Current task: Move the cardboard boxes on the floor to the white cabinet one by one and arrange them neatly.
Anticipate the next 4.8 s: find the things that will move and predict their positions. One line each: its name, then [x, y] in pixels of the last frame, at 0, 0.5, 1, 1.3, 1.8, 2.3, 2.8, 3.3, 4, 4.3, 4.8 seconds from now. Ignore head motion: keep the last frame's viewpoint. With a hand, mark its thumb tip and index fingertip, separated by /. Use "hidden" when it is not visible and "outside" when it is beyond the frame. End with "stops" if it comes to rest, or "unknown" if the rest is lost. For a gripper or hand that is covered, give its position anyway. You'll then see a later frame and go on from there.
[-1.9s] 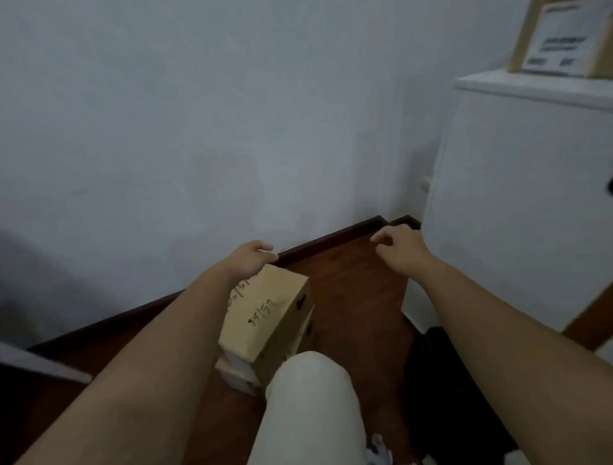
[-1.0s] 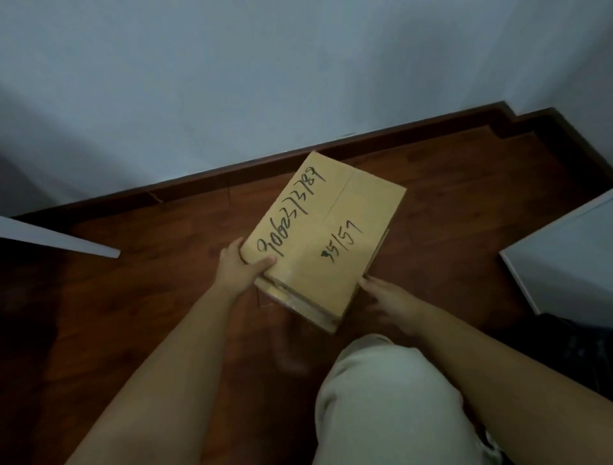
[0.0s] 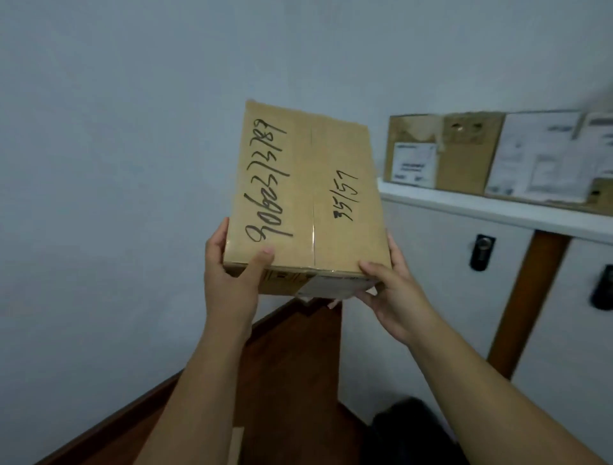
cardboard box marked 35/57: [306, 201] outside outside outside [549, 63] stops
cardboard box with bold scribbled numbers: [235, 447] [235, 447] [235, 447] [235, 447] [235, 447] [235, 447] [235, 447] outside [216, 425] [220, 375] [289, 181]
left hand: [270, 248]/[229, 217] outside outside [580, 128]/[602, 65] [573, 143]/[579, 87] [300, 325]/[294, 306] outside outside [191, 443]/[176, 434] [182, 342]/[190, 347] [228, 170]/[218, 152]
right hand: [359, 264]/[379, 230] outside outside outside outside [358, 308]/[357, 284] outside/[277, 462] outside [264, 443]/[259, 443] [272, 369]/[263, 370] [351, 175]/[354, 160]

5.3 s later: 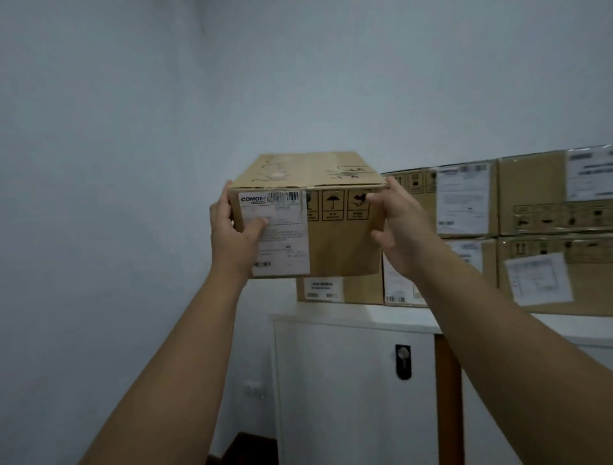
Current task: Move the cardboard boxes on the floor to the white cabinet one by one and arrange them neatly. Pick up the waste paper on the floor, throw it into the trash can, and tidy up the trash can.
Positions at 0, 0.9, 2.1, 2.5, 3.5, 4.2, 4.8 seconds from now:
cardboard box with bold scribbled numbers: [306, 216] [337, 203] hidden hidden hidden hidden hidden
left hand: [262, 217]/[232, 184] [316, 253]/[311, 229] outside outside outside outside outside
right hand: [363, 199]/[380, 178] [350, 252]/[353, 225] outside outside outside outside outside

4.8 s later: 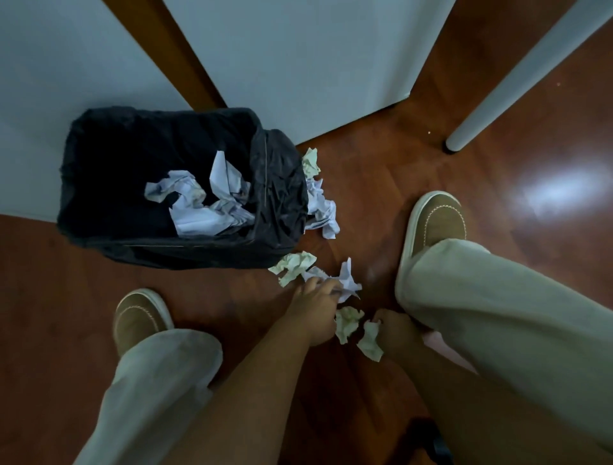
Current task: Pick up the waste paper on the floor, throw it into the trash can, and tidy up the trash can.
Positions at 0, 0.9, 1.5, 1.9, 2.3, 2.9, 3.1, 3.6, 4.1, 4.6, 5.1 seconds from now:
trash can with black liner: [182, 189] [182, 189] [182, 189] [182, 189] [182, 189] [182, 189] [182, 189] [182, 189] [182, 189] [182, 189] [193, 199]
crumpled white paper: [337, 280] [197, 179] [197, 179] [197, 179] [197, 179] hidden hidden hidden hidden hidden hidden
crumpled pale yellow paper: [371, 340] [238, 179] stops
crumpled pale yellow paper strip: [292, 267] [292, 267] [292, 267] [290, 272] [287, 279] [226, 211] stops
large crumpled white paper: [321, 209] [321, 209] [321, 209] [328, 212] [379, 174] [183, 157] stops
crumpled pale yellow paper ball: [348, 323] [348, 323] [348, 323] [348, 323] [348, 323] [348, 323] [348, 323] [342, 317] [320, 309] [38, 281] outside
small crumpled pale yellow paper: [310, 163] [310, 163] [310, 163] [310, 163] [310, 163] [310, 163] [310, 163] [310, 158] [349, 232] [165, 112] [487, 37]
left hand: [329, 315]/[345, 293] [153, 228]/[145, 195] [313, 295]/[318, 265] unknown
right hand: [383, 326]/[379, 323] [239, 170]/[256, 141] [318, 231]/[305, 220] [339, 240]/[333, 243] [379, 209]/[373, 206] [300, 158]/[286, 144] [340, 165]/[336, 153] [321, 186]/[307, 165] [348, 239]/[342, 238] [147, 145]/[117, 66] [242, 201]/[267, 170]

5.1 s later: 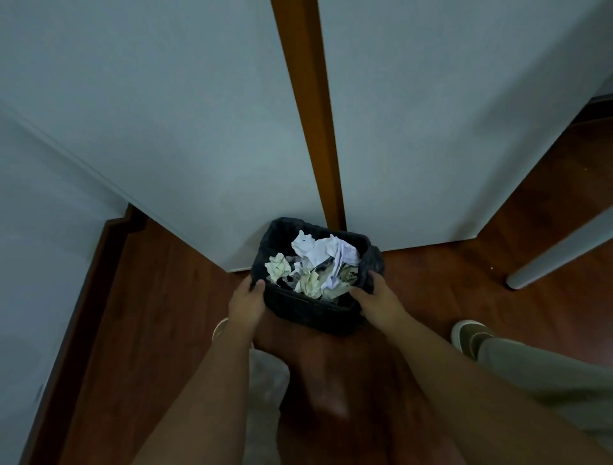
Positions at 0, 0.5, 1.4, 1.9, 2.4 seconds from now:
trash can with black liner: [314, 275] [425, 278] [516, 249] [510, 249] [469, 244]
left hand: [260, 279]/[256, 275] [377, 265]/[368, 237] [493, 245]/[470, 206] [508, 286]/[470, 243] [412, 228]/[405, 213]
right hand: [349, 286]/[364, 271] [462, 315]/[475, 312] [604, 284]/[588, 271] [586, 279]/[584, 272] [553, 245]/[548, 263]

